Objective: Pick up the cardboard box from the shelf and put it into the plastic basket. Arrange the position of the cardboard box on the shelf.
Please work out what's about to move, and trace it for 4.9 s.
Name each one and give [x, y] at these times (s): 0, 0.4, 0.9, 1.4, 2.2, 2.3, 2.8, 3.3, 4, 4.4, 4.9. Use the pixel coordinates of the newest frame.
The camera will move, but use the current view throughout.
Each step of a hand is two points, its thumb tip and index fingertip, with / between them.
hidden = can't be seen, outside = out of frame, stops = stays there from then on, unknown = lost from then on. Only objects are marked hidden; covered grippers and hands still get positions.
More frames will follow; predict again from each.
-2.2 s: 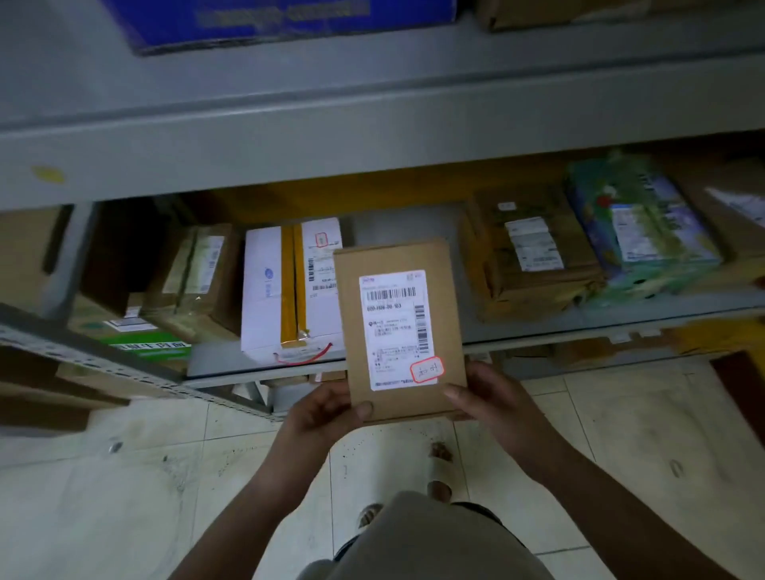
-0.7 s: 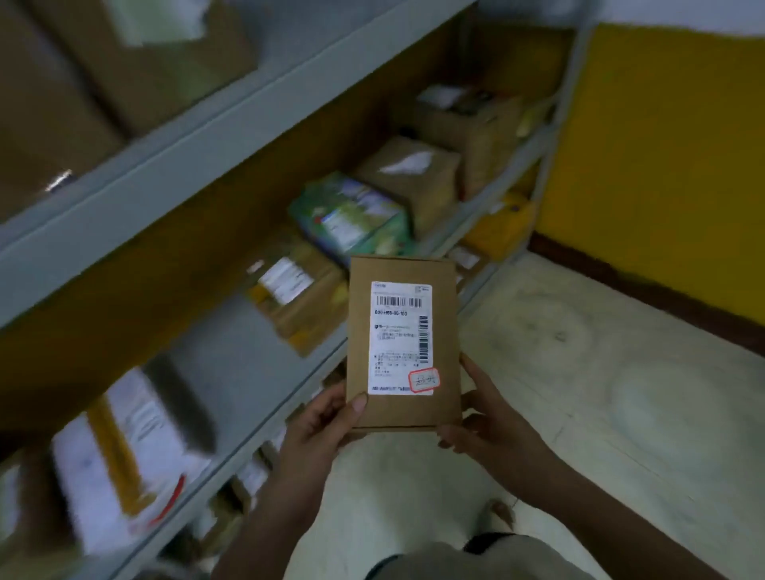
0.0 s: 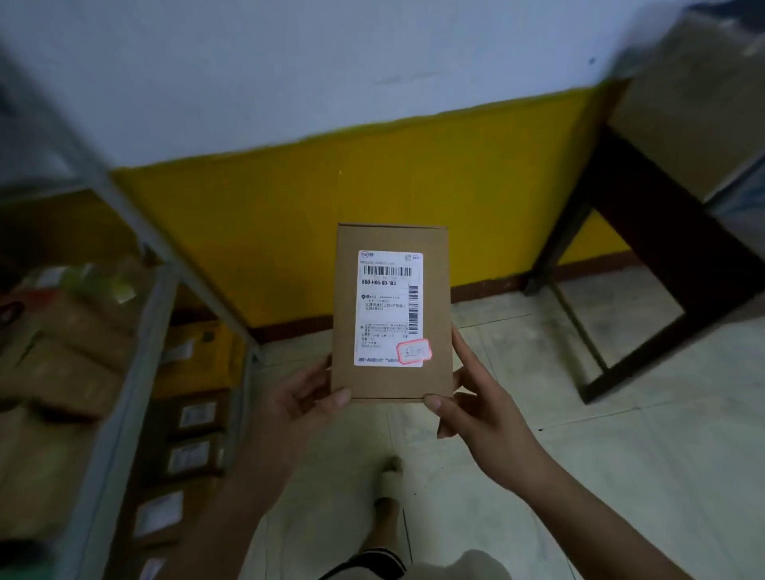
small flat cardboard box with white label: [392, 313] [533, 146] outside outside outside outside outside outside hidden hidden hidden
left hand: [350, 399]/[343, 356] [471, 206]/[479, 178] [665, 35]/[686, 9] outside outside outside outside outside [456, 182]/[466, 169] [344, 462]/[349, 439] outside
right hand: [431, 397]/[451, 324] [537, 222]/[586, 163] [735, 54]/outside outside outside outside outside outside [509, 122]/[496, 130] [371, 336]/[362, 350] [198, 518]/[194, 547]

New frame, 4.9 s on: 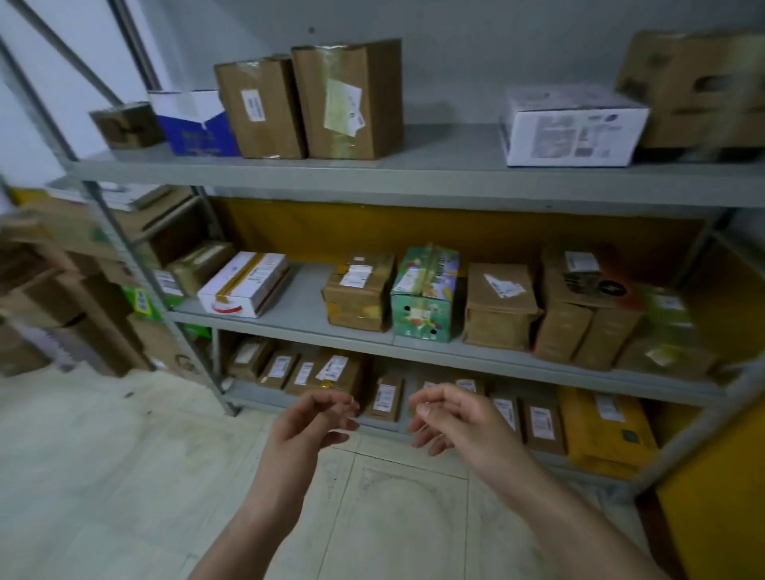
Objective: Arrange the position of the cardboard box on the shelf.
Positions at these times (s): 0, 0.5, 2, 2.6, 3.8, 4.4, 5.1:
cardboard box with green print and orange tape: [357, 291] [357, 291] [343, 293] [336, 284] [336, 304] [357, 285] [356, 281]
left hand: [338, 411]/[349, 407] [298, 353]/[306, 348] [312, 297]/[315, 301] [289, 308]/[303, 310] [299, 314]/[308, 325] [329, 278]/[332, 290] [370, 290]/[377, 277]
right hand: [424, 407]/[410, 404] [374, 341]/[365, 342] [350, 308]/[354, 314] [354, 326]/[360, 316] [355, 328]/[357, 321] [373, 296]/[385, 302] [436, 291]/[444, 286]

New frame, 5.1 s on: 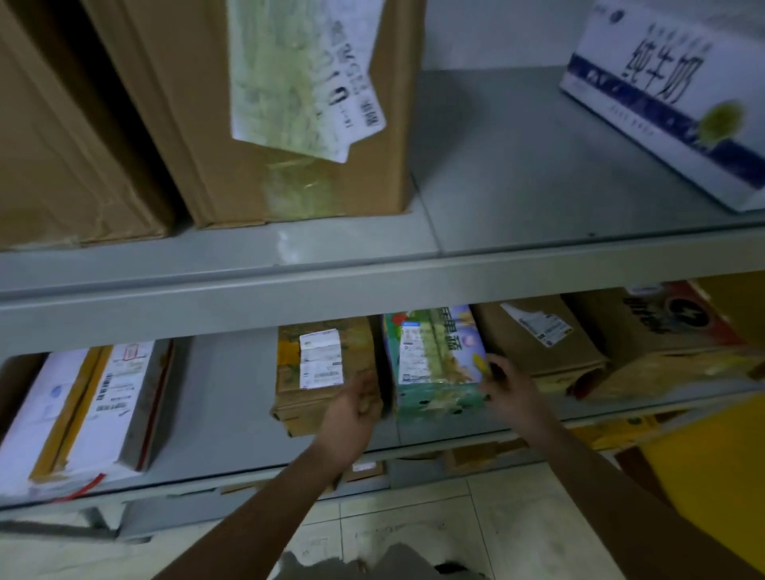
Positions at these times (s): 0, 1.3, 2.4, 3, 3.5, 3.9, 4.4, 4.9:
green and blue fruit carton: [435, 359] [488, 463] outside [503, 494] [481, 395] [462, 356] [461, 356] [483, 344]
plain cardboard box with torn label: [538, 338] [538, 338] [538, 338] [538, 338] [538, 338] [538, 338] [538, 338] [545, 353]
left hand: [372, 409]/[375, 377] outside/[436, 531] outside outside/[446, 545] [432, 474]/[433, 456] [419, 393]/[407, 375] [413, 393]/[422, 371] [538, 403]/[505, 369]
right hand: [479, 378]/[481, 360] [539, 578]/[531, 534] outside [536, 570]/[531, 534] [514, 453]/[509, 434] [484, 393]/[488, 372] [512, 400]/[506, 385] [578, 367]/[579, 350]

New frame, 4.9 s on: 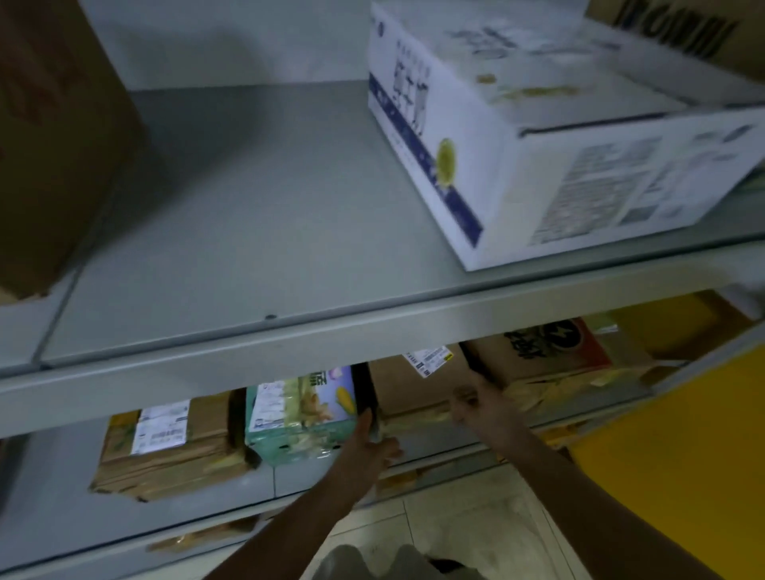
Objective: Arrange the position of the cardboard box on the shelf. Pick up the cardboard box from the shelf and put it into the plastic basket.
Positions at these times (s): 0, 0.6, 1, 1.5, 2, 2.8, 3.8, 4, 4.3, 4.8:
plain cardboard box with torn label: [422, 383] [430, 423] [440, 466] outside outside outside hidden hidden hidden hidden
left hand: [397, 446]/[373, 406] [407, 480]/[389, 473] [411, 538]/[412, 519] outside outside outside unknown
right hand: [447, 400]/[455, 377] [476, 444]/[488, 449] [497, 506]/[499, 513] outside outside outside unknown

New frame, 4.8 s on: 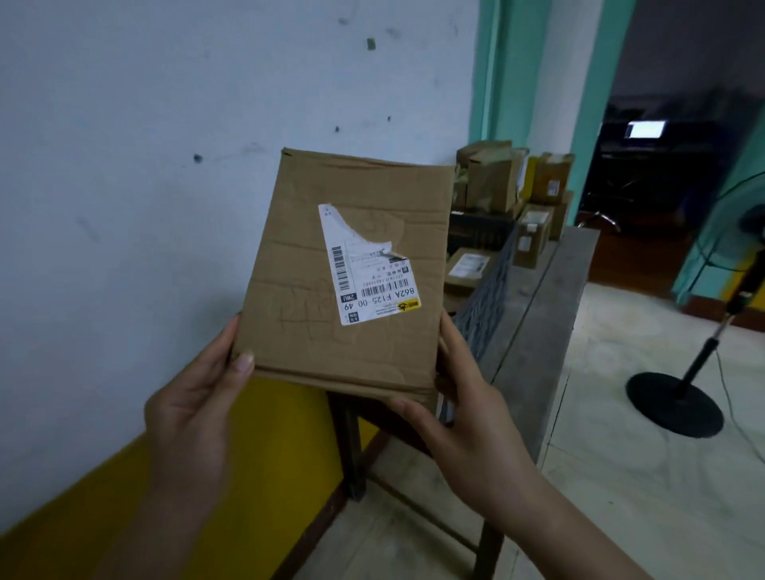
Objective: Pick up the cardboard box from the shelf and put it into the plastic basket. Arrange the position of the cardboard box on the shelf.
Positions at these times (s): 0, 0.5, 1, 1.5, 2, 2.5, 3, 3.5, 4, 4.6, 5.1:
plain cardboard box with torn label: [349, 275] [404, 191] [402, 253] [413, 265] [394, 253] hidden hidden hidden hidden hidden hidden
left hand: [248, 366]/[236, 317] [356, 235]/[355, 215] [394, 260]/[397, 259] [408, 254]/[415, 249] [344, 272]/[355, 268] outside unknown
right hand: [395, 400]/[434, 300] [454, 206]/[466, 182] [454, 229]/[440, 221] [458, 233]/[443, 231] [398, 241]/[390, 226] [97, 531]/[94, 546] unknown

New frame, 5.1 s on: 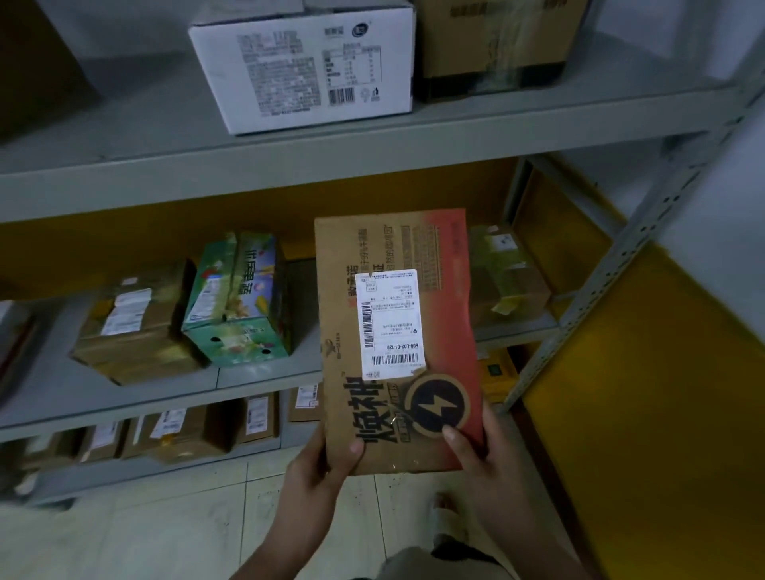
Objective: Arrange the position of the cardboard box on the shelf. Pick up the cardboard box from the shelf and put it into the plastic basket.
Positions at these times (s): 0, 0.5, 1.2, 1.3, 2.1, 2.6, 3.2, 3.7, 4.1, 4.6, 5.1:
brown and red carton with lightning logo: [398, 341] [409, 347] [423, 280] [423, 273] [416, 268] stops
cardboard box with crossed yellow tape: [504, 275] [504, 275] [504, 275] [504, 275] [504, 275] [496, 279] [511, 311] [549, 321] [528, 337] [560, 343] [672, 356]
left hand: [358, 445]/[356, 420] [367, 444]/[363, 420] [408, 312]/[397, 302] [411, 300]/[400, 289] [483, 365]/[467, 350] [515, 318]/[494, 302] [511, 327]/[500, 341] [539, 357]/[516, 350] [493, 420]/[466, 374] [525, 419]/[494, 371] [593, 395]/[590, 359]
right hand: [447, 424]/[460, 381] [453, 432]/[469, 395] [462, 319]/[469, 293] [462, 302]/[467, 277] [544, 313]/[542, 305] [539, 302]/[541, 288] [566, 321]/[560, 330] [637, 349]/[606, 352] [622, 424]/[593, 397] [658, 445]/[635, 407] [756, 455]/[732, 436]

